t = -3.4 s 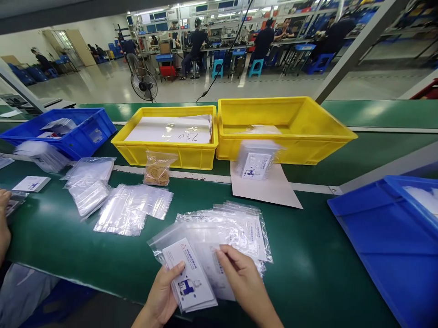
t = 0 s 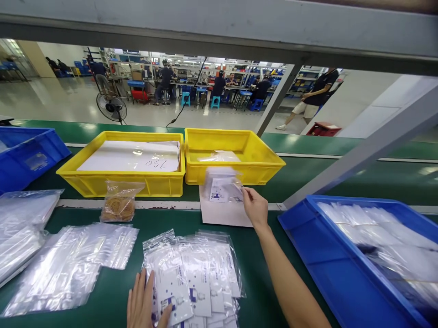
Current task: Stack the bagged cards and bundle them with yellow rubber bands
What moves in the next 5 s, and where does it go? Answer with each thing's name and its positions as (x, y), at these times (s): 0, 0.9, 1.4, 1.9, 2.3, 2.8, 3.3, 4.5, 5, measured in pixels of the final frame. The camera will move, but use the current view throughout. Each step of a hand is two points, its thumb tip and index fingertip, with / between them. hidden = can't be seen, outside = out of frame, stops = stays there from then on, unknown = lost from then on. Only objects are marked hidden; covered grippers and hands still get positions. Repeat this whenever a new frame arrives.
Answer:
stack of bagged cards: (192, 281) (189, 272) (187, 321) outside outside outside outside (174, 315) (169, 243)
right hand: (242, 189)/(241, 190) (203, 269)/(209, 253) (197, 307)/(203, 280) outside/(194, 327) outside/(204, 272) outside/(203, 303) outside/(216, 277) outside/(193, 266) unknown

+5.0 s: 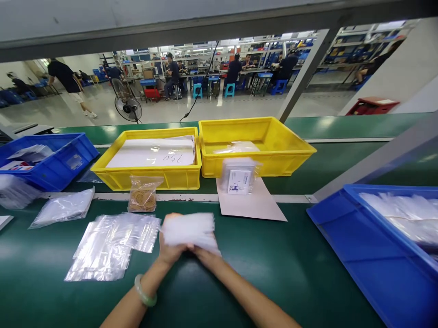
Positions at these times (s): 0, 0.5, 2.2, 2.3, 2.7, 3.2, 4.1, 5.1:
stack of bagged cards: (190, 231) (182, 188) (182, 192) stops
stack of bagged cards: (238, 176) (238, 176) hidden (214, 275) (199, 310) (185, 318) (176, 318) (178, 326)
left hand: (191, 246)/(180, 218) (179, 185)/(176, 182) unknown

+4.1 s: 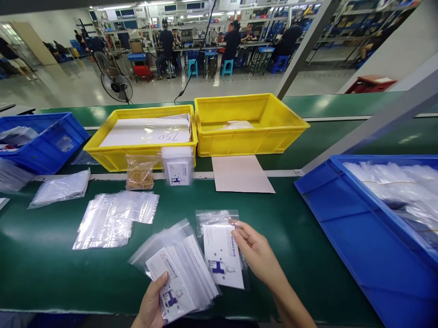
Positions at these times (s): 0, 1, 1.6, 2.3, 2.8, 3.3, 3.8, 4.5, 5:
right hand: (232, 231)/(226, 221) (211, 252)/(208, 257) (204, 251)/(204, 269) (221, 231)/(217, 218) (218, 232)/(215, 218) (218, 231)/(215, 221) (221, 226)/(215, 224) (206, 241)/(201, 236) (222, 223)/(223, 215)

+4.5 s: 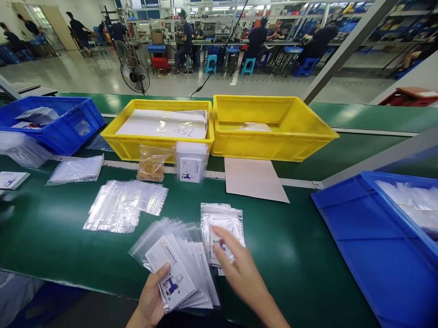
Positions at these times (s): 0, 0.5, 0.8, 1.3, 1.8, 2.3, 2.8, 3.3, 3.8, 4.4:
right hand: (216, 241)/(210, 234) (233, 225)/(234, 216) (212, 244)/(203, 249) (213, 246)/(203, 252) (213, 243)/(203, 251) (209, 246)/(200, 253) (207, 247)/(206, 263) (201, 249)/(203, 270) (201, 248)/(202, 266) (214, 239)/(207, 258)

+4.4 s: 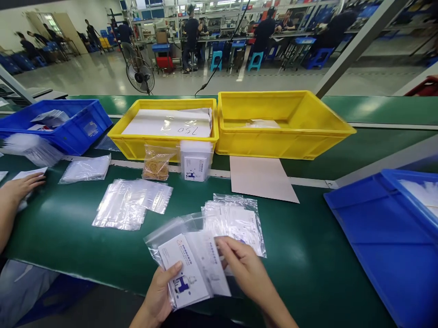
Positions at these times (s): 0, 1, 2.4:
right hand: (218, 238)/(211, 256) (207, 248)/(209, 268) (218, 242)/(214, 234)

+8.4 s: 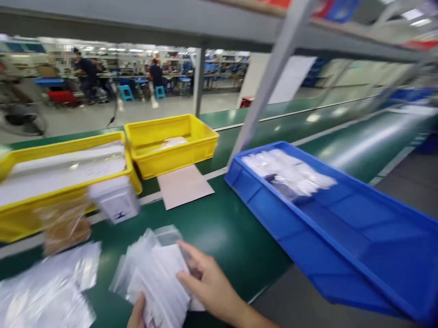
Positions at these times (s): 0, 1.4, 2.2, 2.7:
stack of bagged cards: (154, 281) (143, 322) outside outside
right hand: (174, 278)/(170, 245) (183, 255)/(185, 238) (177, 266)/(191, 283) (175, 269)/(190, 288)

